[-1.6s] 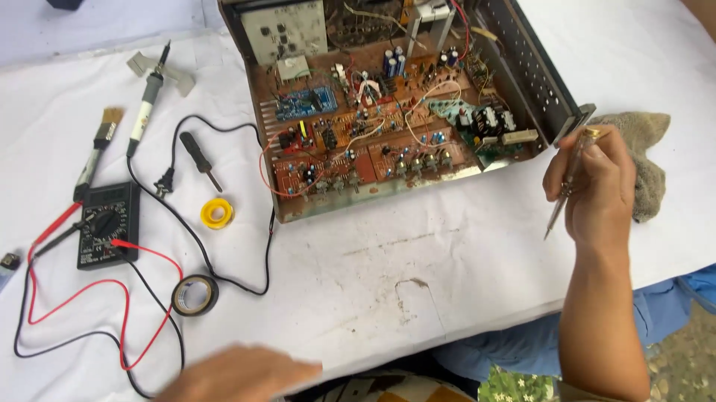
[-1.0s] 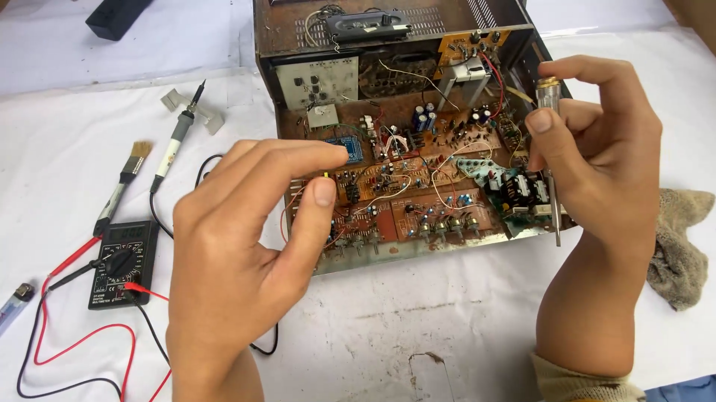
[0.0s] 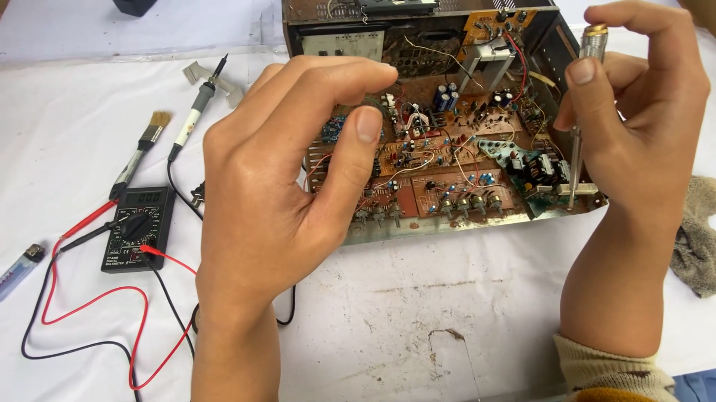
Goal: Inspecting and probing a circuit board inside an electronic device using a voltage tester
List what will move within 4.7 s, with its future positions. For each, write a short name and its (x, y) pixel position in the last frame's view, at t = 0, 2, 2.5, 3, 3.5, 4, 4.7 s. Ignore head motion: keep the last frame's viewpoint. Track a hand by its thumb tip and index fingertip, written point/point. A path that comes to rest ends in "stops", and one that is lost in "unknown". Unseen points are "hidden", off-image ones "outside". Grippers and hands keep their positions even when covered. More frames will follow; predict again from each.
clear voltage tester screwdriver with gold cap: (581, 117) (574, 138) (580, 132) (627, 108) (638, 81) (629, 68) (621, 65)
right hand: (574, 67)/(605, 17) (576, 84)/(625, 18) (582, 76)/(639, 13) (624, 56)/outside (635, 32)/outside (634, 22)/outside (620, 21)/outside

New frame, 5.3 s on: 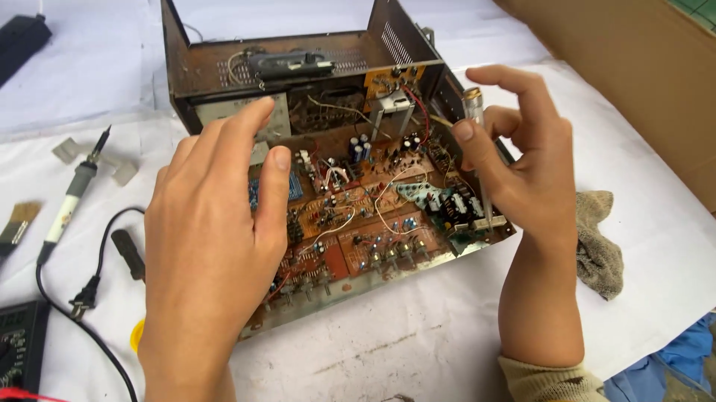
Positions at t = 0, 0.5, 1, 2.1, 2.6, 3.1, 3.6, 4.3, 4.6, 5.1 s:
clear voltage tester screwdriver with gold cap: (481, 159) (472, 170) (448, 171) (443, 171) (435, 180) (409, 184) (435, 136) (409, 165) (397, 171) (402, 160)
left hand: (277, 156)/(267, 106) (284, 180)/(265, 125) (273, 189)/(253, 132) (287, 216)/(275, 153) (267, 223)/(249, 172) (206, 228)/(198, 228) (220, 233)/(216, 241) (215, 231)/(210, 213) (214, 228)/(210, 208) (211, 227)/(209, 206)
right hand: (459, 130)/(474, 76) (446, 148)/(452, 99) (418, 156)/(423, 109) (418, 165)/(417, 117) (418, 180)/(434, 167) (410, 175)/(415, 151) (445, 118)/(462, 115) (410, 152)/(414, 143) (402, 157)/(400, 143) (408, 155)/(413, 136)

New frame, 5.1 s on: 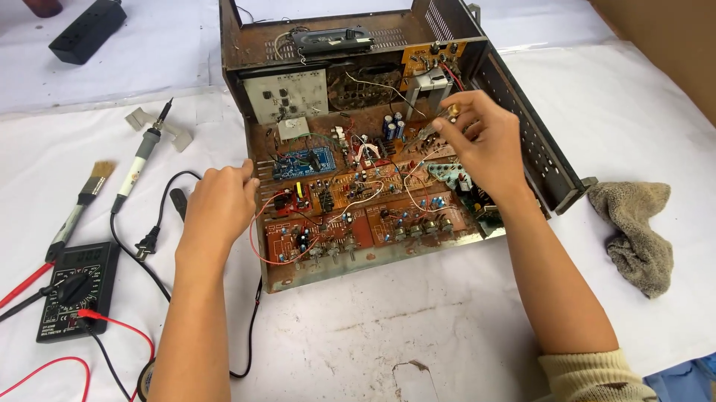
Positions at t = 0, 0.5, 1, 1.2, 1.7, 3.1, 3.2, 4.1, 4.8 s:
clear voltage tester screwdriver with gold cap: (431, 130) (480, 109) (465, 117) stops
right hand: (437, 125)/(443, 106) (487, 95)/(497, 75) (474, 104)/(482, 87) (472, 105)/(478, 86) (478, 101)/(476, 82) (472, 107)/(484, 97) (472, 107)/(482, 100) (476, 105)/(479, 91) (475, 106)/(476, 92)

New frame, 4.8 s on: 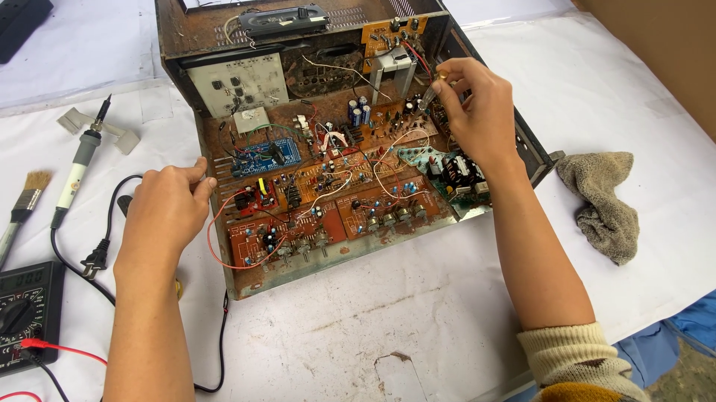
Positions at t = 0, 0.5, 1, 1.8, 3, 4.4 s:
clear voltage tester screwdriver with gold cap: (424, 102) (425, 100) (446, 96) (450, 105) (453, 110) (409, 118)
right hand: (438, 86)/(439, 71) (439, 87)/(441, 67) (458, 79)/(462, 63) (459, 87)/(475, 75) (456, 91)/(477, 88) (415, 98)/(420, 80)

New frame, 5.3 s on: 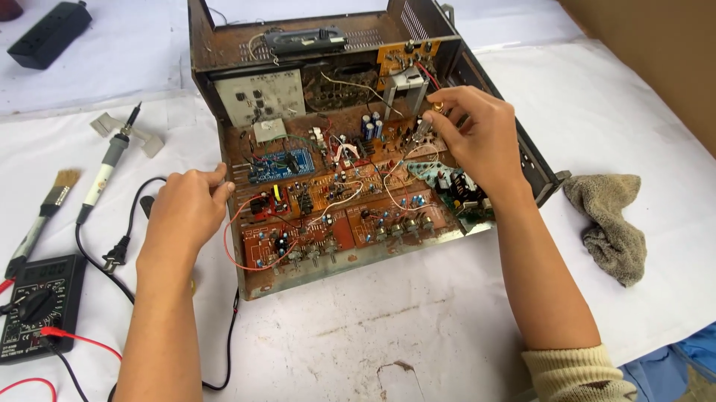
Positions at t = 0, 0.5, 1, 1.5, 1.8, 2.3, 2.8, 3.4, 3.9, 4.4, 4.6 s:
clear voltage tester screwdriver with gold cap: (420, 134) (418, 133) (414, 140) (414, 143) (416, 137) (414, 138) (415, 144) (416, 142) (415, 146) (415, 148) (413, 142)
right hand: (428, 115)/(428, 101) (426, 116)/(427, 101) (426, 120)/(428, 108) (419, 125)/(430, 117) (428, 122)/(426, 107) (426, 121)/(425, 105) (421, 130)/(428, 121) (428, 123)/(428, 106) (420, 126)/(428, 120) (417, 128)/(435, 135) (423, 124)/(420, 105)

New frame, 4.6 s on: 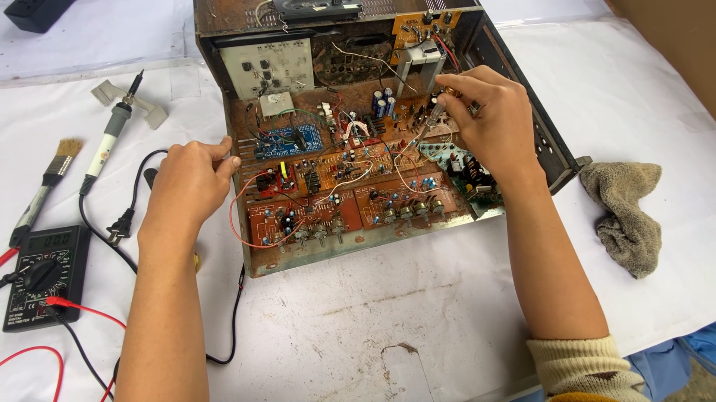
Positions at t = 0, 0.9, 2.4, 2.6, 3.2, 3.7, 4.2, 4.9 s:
right hand: (442, 100)/(439, 79) (435, 105)/(444, 99) (430, 99)/(455, 99) (440, 96)/(440, 79) (439, 102)/(442, 81) (440, 100)/(444, 88) (436, 100)/(447, 96) (450, 104)/(442, 81)

